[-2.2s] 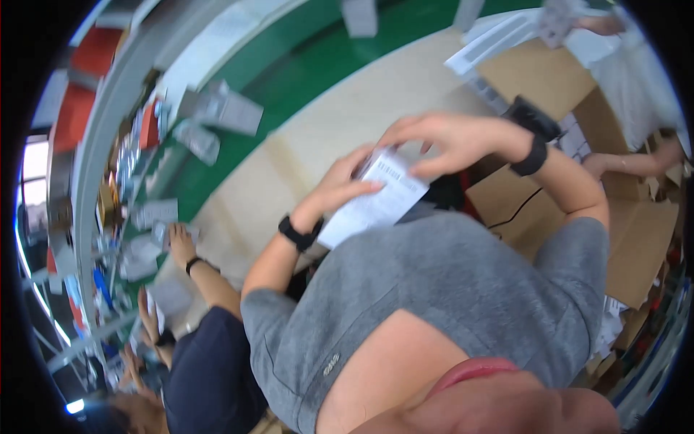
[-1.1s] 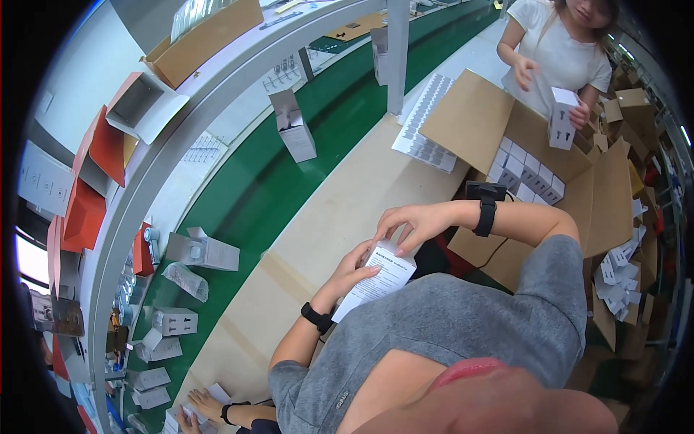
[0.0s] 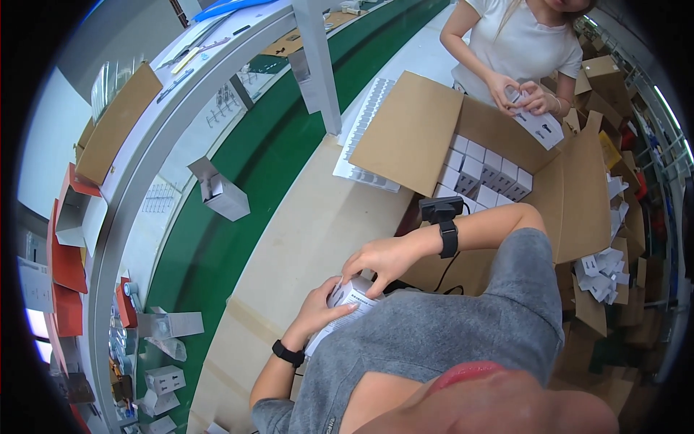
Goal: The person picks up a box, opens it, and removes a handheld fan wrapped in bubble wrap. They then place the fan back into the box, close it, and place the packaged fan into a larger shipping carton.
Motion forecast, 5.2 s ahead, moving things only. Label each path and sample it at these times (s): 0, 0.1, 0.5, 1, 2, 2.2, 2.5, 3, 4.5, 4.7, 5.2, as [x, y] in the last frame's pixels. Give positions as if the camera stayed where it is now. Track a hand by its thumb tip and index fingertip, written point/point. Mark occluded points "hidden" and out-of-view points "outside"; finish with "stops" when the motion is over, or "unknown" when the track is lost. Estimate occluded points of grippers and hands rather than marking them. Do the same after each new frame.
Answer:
white printed product box: [343, 308] [343, 306] [337, 296] [316, 267] [344, 216] [323, 233] [312, 241] [331, 247] [320, 242] [318, 241] [321, 253]
left hand: [356, 307]/[348, 280] [357, 309]/[349, 277] [333, 322]/[326, 271] [311, 274]/[306, 268] [329, 248]/[319, 241] [312, 254]/[301, 250] [306, 258]/[296, 252] [312, 264]/[309, 258] [307, 263]/[300, 258] [305, 267]/[300, 261] [309, 288]/[306, 286]
right hand: [374, 294]/[347, 285] [376, 294]/[352, 285] [352, 284]/[319, 267] [304, 228]/[290, 212] [359, 246]/[338, 235] [350, 253]/[330, 249] [345, 257]/[322, 255] [343, 265]/[334, 263] [314, 255]/[311, 249] [320, 258]/[314, 256] [324, 276]/[319, 272]

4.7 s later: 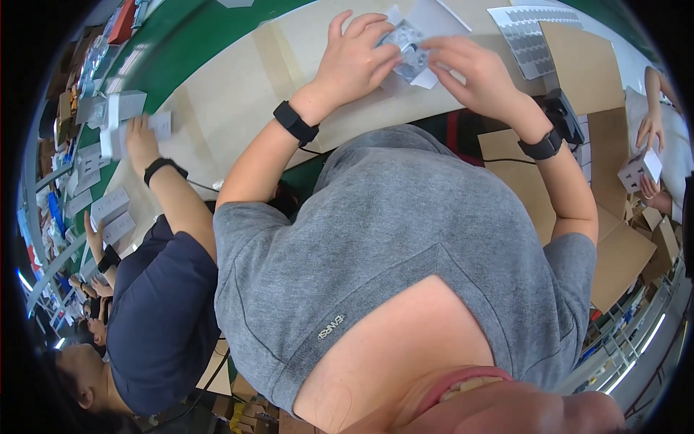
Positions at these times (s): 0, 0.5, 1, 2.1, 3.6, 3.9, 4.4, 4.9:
white printed product box: [412, 49] [404, 64] [390, 53] [408, 76] outside stops
white printed product box: hidden hidden hidden hidden [557, 190] [557, 190] [577, 173] [609, 146]
left hand: [396, 60]/[396, 49] [382, 85]/[380, 81] [366, 58]/[365, 48] [401, 78]/[420, 48] [393, 68]/[394, 55] [499, 206]/[498, 201] [538, 189]/[545, 177] [580, 180]/[599, 103]
right hand: [434, 67]/[430, 58] [414, 88]/[412, 79] [383, 99]/[395, 96] [427, 83]/[423, 56] [616, 230]/[612, 232] [555, 185]/[566, 176] [571, 179]/[588, 162] [614, 206]/[648, 150]

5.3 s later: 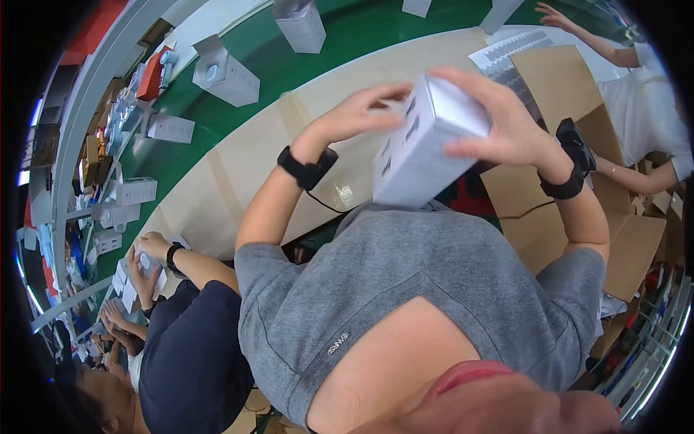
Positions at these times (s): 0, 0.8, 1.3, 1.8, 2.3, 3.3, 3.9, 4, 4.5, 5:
white printed product box: [425, 141] [415, 137] [426, 132] [433, 122] [414, 90] [403, 104] [394, 99] [388, 100] [372, 92] [368, 93]
light blue handheld fan in bubble wrap: hidden hidden hidden hidden hidden [400, 106] [392, 98] [389, 98] [374, 99] [360, 91]
left hand: [406, 147]/[425, 99] [432, 157]/[434, 120] [437, 156]/[431, 114] [430, 150]/[437, 102] [403, 117]/[394, 74] [385, 93]/[380, 84] [386, 111]/[393, 99] [386, 113]/[392, 103] [364, 108]/[370, 97] [360, 101]/[369, 77]
right hand: [454, 161]/[427, 87] [452, 123]/[435, 104] [454, 133]/[421, 104] [469, 124]/[449, 108] [432, 101]/[432, 68] [430, 136]/[421, 124] [409, 101]/[401, 98] [410, 105]/[403, 102] [404, 115]/[394, 107] [394, 118]/[382, 93]

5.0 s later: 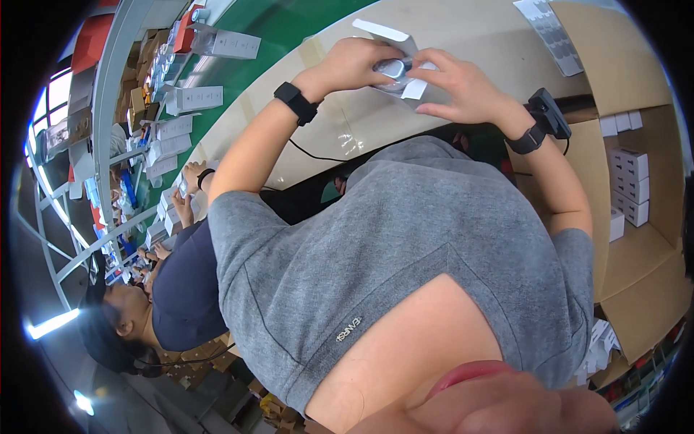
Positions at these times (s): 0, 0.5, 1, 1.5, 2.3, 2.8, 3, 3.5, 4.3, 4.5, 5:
white printed product box: [399, 74] [344, 107] [364, 108] [402, 91] [449, 74] [410, 85] [370, 106] [325, 121] [557, 423] [568, 411] [555, 383]
light blue handheld fan in bubble wrap: [391, 72] [336, 96] [361, 104] [402, 80] [428, 46] outside outside outside stops
left hand: [394, 79]/[405, 55] [333, 109]/[327, 71] [360, 120]/[348, 94] [412, 91]/[400, 61] [455, 84]/[414, 31] [410, 88]/[378, 54] [369, 108]/[342, 86] [315, 131]/[308, 115] [515, 280]/[512, 271] [516, 274]/[508, 265] [521, 272]/[505, 262]
right hand: [425, 104]/[414, 76] [383, 145]/[365, 107] [383, 129]/[382, 63] [410, 100]/[403, 53] [433, 19]/[433, 13] unknown

